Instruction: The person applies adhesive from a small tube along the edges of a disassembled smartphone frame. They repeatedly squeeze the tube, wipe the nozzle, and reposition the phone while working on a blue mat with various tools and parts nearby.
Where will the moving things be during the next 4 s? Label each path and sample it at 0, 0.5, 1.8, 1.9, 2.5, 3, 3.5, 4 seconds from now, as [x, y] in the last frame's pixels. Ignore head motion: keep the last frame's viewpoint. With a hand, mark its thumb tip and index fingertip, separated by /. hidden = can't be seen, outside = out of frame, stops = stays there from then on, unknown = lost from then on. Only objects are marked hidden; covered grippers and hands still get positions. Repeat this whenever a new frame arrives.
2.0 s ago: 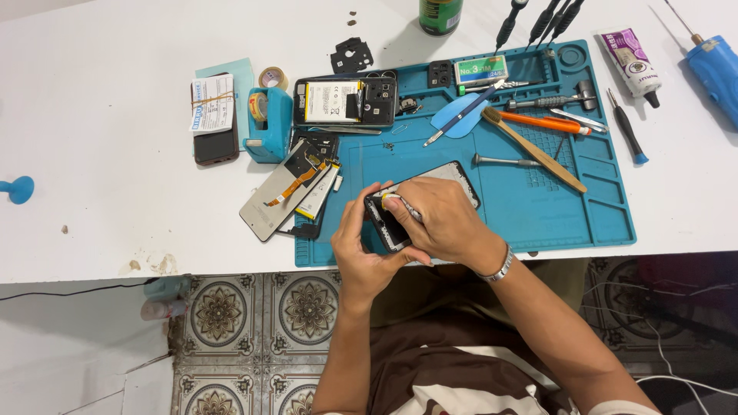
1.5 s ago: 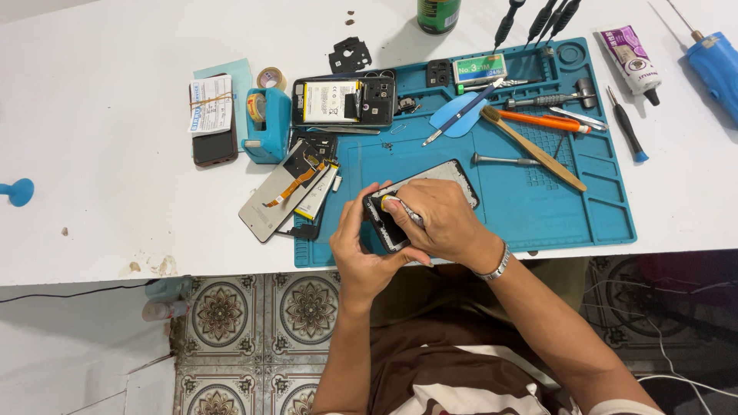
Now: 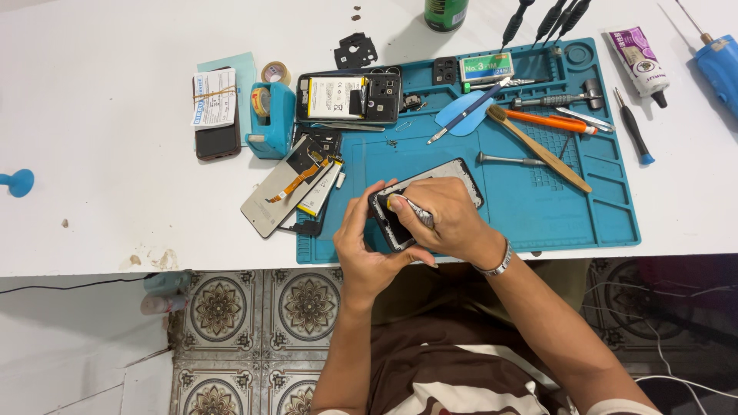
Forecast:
smartphone frame with black and silver plate: [421, 201] [427, 208] [434, 212] [433, 212] [426, 227] [421, 225] stops
small yellow adhesive tube: [409, 207] [437, 190] [446, 152] [449, 159] [451, 180] [442, 176] [438, 178] [432, 178]
left hand: [437, 262]/[383, 182] [443, 262]/[386, 182] [447, 267]/[391, 186] [448, 265]/[392, 186] [440, 277]/[387, 192] [436, 272]/[383, 190] stops
right hand: [390, 200]/[411, 212] [436, 178]/[438, 189] [440, 157]/[470, 155] [446, 161]/[479, 161] [487, 143]/[462, 168] [471, 141]/[451, 165] [453, 163]/[448, 171] [448, 159]/[446, 170]

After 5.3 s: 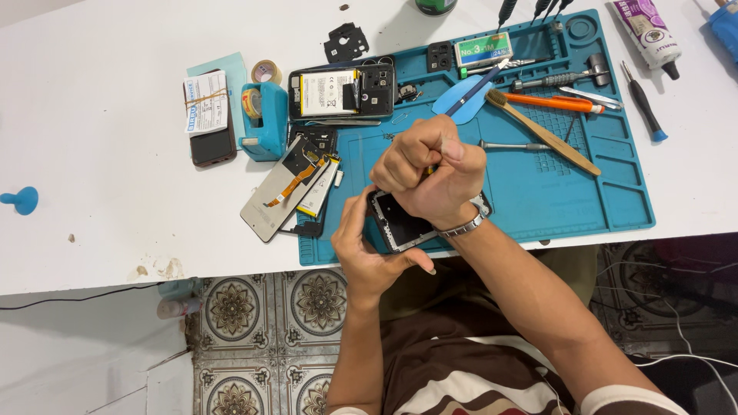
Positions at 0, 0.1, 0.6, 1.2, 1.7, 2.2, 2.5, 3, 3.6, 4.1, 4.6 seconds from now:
right hand: [452, 144]/[444, 157] [450, 146]/[444, 158] [446, 146]/[443, 159] [444, 148]/[443, 160] [443, 152]/[445, 162] [441, 154]/[442, 162] [440, 155]/[443, 164] [445, 154]/[446, 163] [431, 164]/[441, 171] stops

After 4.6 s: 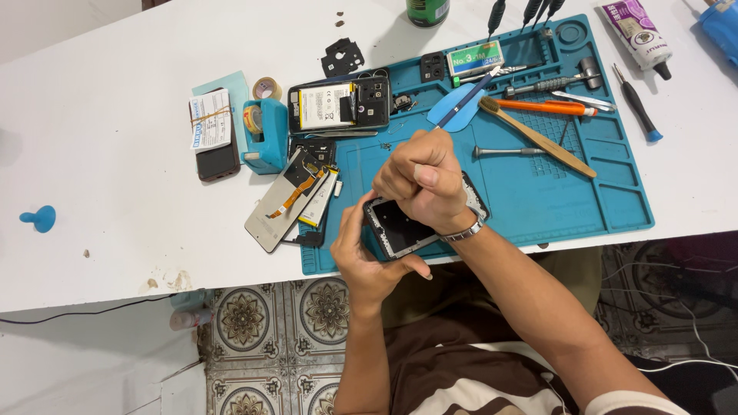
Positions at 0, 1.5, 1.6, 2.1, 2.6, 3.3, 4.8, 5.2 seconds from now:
smartphone frame with black and silver plate: [419, 222] [418, 222] [419, 223] [419, 222] [420, 223] [421, 212] [430, 201] [430, 201]
small yellow adhesive tube: hidden hidden hidden hidden hidden [518, 159] [454, 230] [368, 231]
left hand: [434, 273]/[374, 192] [437, 275]/[377, 194] [437, 275]/[379, 194] [437, 274]/[379, 195] [437, 275]/[380, 196] [425, 277]/[372, 193] [434, 262]/[396, 202] [376, 232]/[382, 211]
right hand: [420, 171]/[433, 179] [424, 175]/[439, 181] [425, 176]/[439, 182] [425, 176]/[440, 184] [426, 177]/[442, 183] [622, 99]/[555, 139] [458, 244]/[481, 236] [484, 190]/[482, 178]

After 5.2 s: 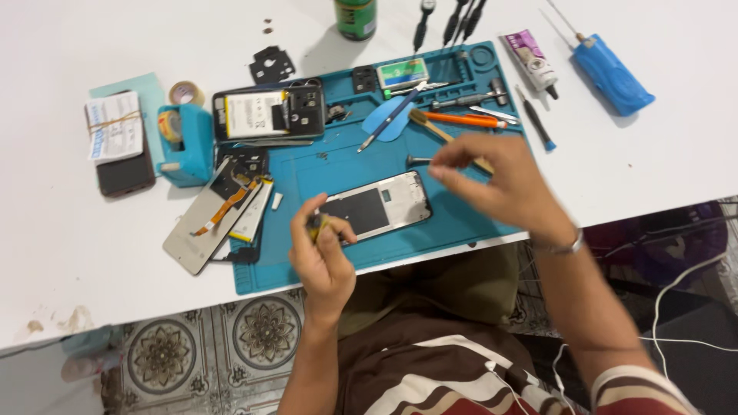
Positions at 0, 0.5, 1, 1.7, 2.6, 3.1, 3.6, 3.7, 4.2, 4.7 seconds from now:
small yellow adhesive tube: [318, 226] [310, 232] [316, 228] [350, 216] [344, 209] [346, 212] [345, 212] [344, 212] [346, 212] [331, 225]
metal paper clip: hidden hidden hidden [382, 194] [377, 196] [377, 195] [376, 193] [375, 194] [373, 193] [381, 168]
left hand: [328, 225]/[332, 204] [311, 230]/[321, 217] [325, 219]/[328, 205] [362, 211]/[358, 200] [356, 204]/[351, 194] [358, 206]/[353, 196] [358, 204]/[353, 194] [359, 206]/[353, 195] [363, 207]/[355, 196] [344, 220]/[337, 210]
right hand: [431, 177]/[428, 166] [331, 140]/[328, 138] [355, 150]/[364, 142] [381, 185]/[379, 179] [373, 184]/[372, 178] [373, 184]/[373, 179] [373, 186]/[373, 177] [371, 185]/[371, 176] [369, 188]/[368, 178] [370, 146]/[370, 143]

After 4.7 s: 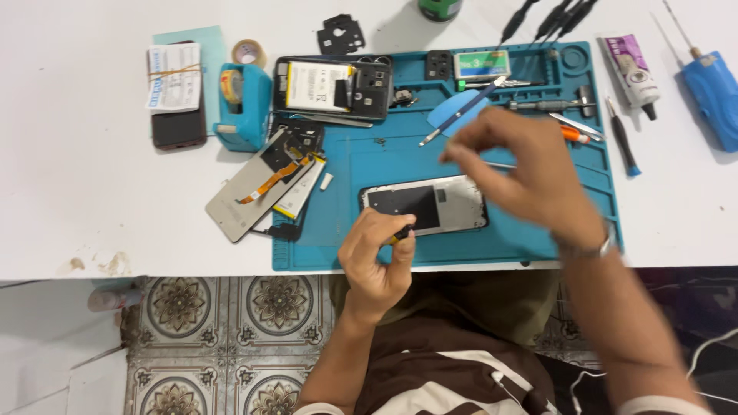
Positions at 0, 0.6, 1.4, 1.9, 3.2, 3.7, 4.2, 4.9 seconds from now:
small yellow adhesive tube: [395, 236] [308, 261] [398, 237] [400, 235] [399, 240] [399, 240] [399, 237] [413, 246]
small white tube cap: [325, 181] [320, 188] [436, 217] [423, 231] [427, 228] [426, 227] stops
metal paper clip: [446, 176] [458, 147] stops
left hand: [412, 234]/[404, 220] [320, 250]/[322, 235] [411, 233]/[403, 223] [412, 233]/[403, 222] [414, 235]/[405, 227] [414, 237]/[404, 227] [417, 236]/[404, 223] [444, 249]/[426, 218]
right hand: [456, 153]/[457, 150] [336, 195]/[314, 189] [438, 224]/[433, 208] [428, 233]/[425, 217] [425, 236]/[423, 222] [424, 234]/[422, 220] [423, 231]/[420, 217] [441, 225]/[437, 224]

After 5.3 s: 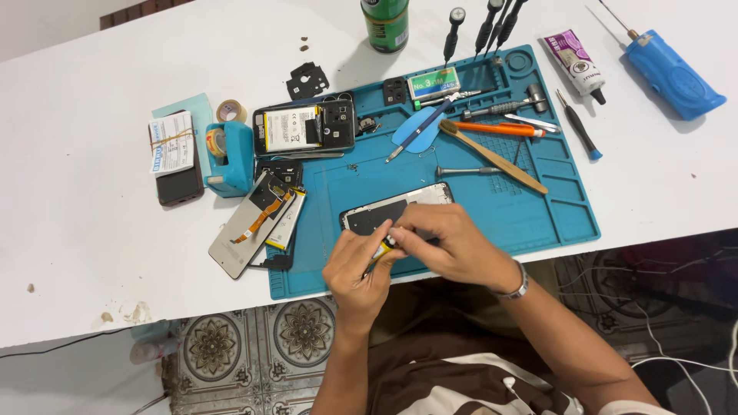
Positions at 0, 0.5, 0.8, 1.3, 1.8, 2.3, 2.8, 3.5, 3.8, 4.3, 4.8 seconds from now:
smartphone frame with black and silver plate: [395, 210] [395, 210] [395, 210] [395, 210] [395, 210] [404, 223] [413, 241] [416, 243] [416, 244] [410, 240] [421, 230]
small yellow adhesive tube: [381, 249] [381, 258] [351, 263] [382, 255] [417, 247] [406, 216] [415, 208] [420, 209] [423, 211] [413, 216] [437, 203]
small white tube cap: [391, 239] [395, 247] [460, 165] [510, 160] stops
left hand: [408, 249]/[388, 220] [402, 255]/[388, 225] [376, 254]/[369, 234] [395, 264]/[386, 243] [400, 263]/[388, 240] [391, 260]/[334, 213] [413, 283]/[336, 217] [424, 288]/[366, 212] [423, 287]/[364, 214] [418, 272]/[367, 214] [415, 271]/[368, 212]
right hand: [400, 231]/[404, 231] [398, 243]/[401, 246] [466, 173]/[464, 172] [412, 265]/[402, 216] [422, 255]/[419, 242] [403, 221]/[405, 211] [416, 212]/[411, 203] [420, 211]/[416, 207] [422, 211]/[421, 209] [406, 217]/[441, 225] [425, 206]/[436, 218]

